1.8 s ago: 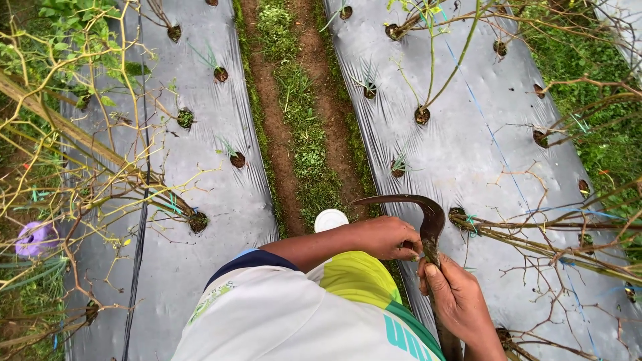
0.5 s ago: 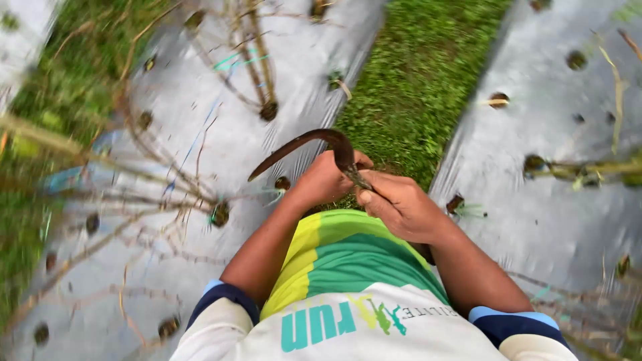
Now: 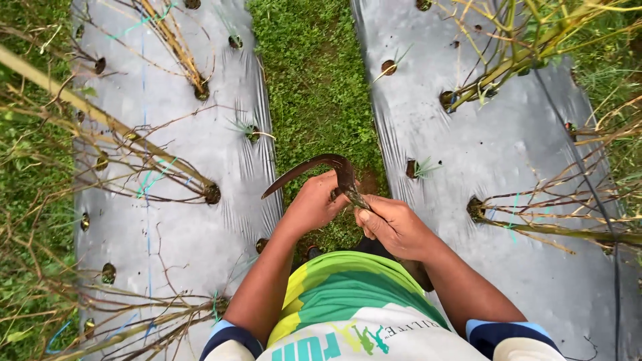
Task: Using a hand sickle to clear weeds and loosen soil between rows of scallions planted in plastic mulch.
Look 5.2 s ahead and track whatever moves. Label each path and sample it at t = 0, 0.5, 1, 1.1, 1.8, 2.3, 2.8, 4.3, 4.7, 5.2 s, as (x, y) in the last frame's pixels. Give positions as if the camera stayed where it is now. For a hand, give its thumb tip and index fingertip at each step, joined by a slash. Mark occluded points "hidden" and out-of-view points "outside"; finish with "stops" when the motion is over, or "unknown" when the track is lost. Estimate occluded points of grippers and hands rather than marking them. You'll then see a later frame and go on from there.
curved hand sickle with wooden handle: (352, 195) (405, 154) (371, 167) (366, 174) (316, 203) (325, 204) (331, 214) stops
left hand: (348, 194)/(356, 191) (373, 172)/(376, 164) (346, 185)/(351, 178) (333, 181)/(336, 175) (303, 220)/(303, 214) (299, 220)/(296, 214) (297, 216)/(298, 209) (290, 216)/(285, 208) stops
right hand: (364, 212)/(351, 214) (400, 175)/(392, 188) (376, 184)/(375, 202) (372, 189)/(368, 202) (322, 205)/(316, 201) (329, 207)/(329, 202) (337, 218)/(338, 224) (320, 218)/(319, 220) (321, 215)/(321, 215) (317, 210)/(315, 210)

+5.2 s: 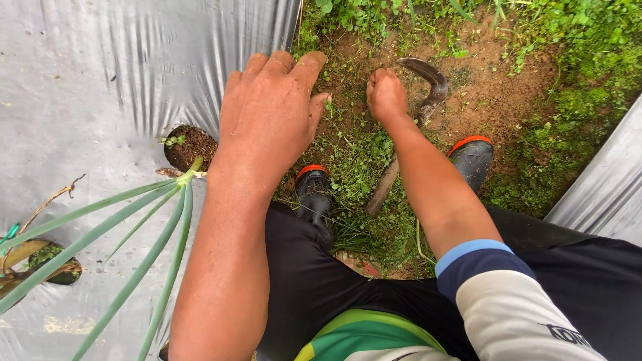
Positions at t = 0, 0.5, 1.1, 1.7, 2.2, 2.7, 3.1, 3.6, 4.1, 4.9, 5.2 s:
left hand: (322, 99)/(318, 59) (309, 95)/(300, 53) (313, 93)/(304, 50) (317, 91)/(309, 46) (318, 92)/(310, 47) (312, 91)/(311, 49) (310, 87)/(314, 51) (321, 93)/(309, 54) (309, 112)/(295, 72) (306, 110)/(296, 68) (305, 112)/(292, 77)
right hand: (375, 91)/(370, 91) (346, 80)/(342, 57) (323, 87)/(339, 53) (346, 104)/(340, 89) (334, 107)/(323, 114) (329, 95)/(329, 103) (320, 84)/(311, 81) (362, 135)/(355, 141) (324, 130)/(322, 125) (333, 136)/(329, 141) (325, 139)/(321, 145)

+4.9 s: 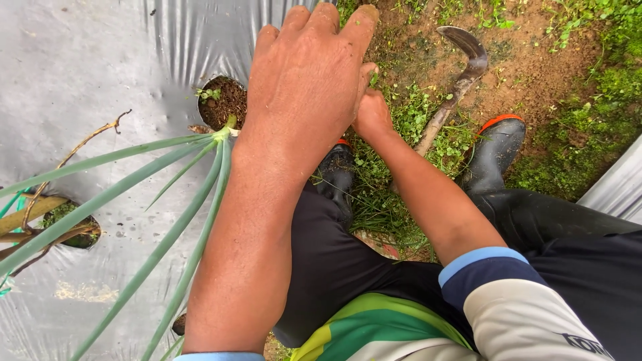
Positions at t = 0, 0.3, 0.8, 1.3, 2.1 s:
left hand: (364, 63)/(363, 10) (361, 67)/(356, 22) (368, 61)/(360, 6) (365, 76)/(365, 19) (370, 71)/(366, 14)
right hand: (360, 110)/(355, 116) (351, 114)/(347, 119) (344, 125)/(341, 129) (335, 143)/(337, 147) (360, 133)/(349, 133)

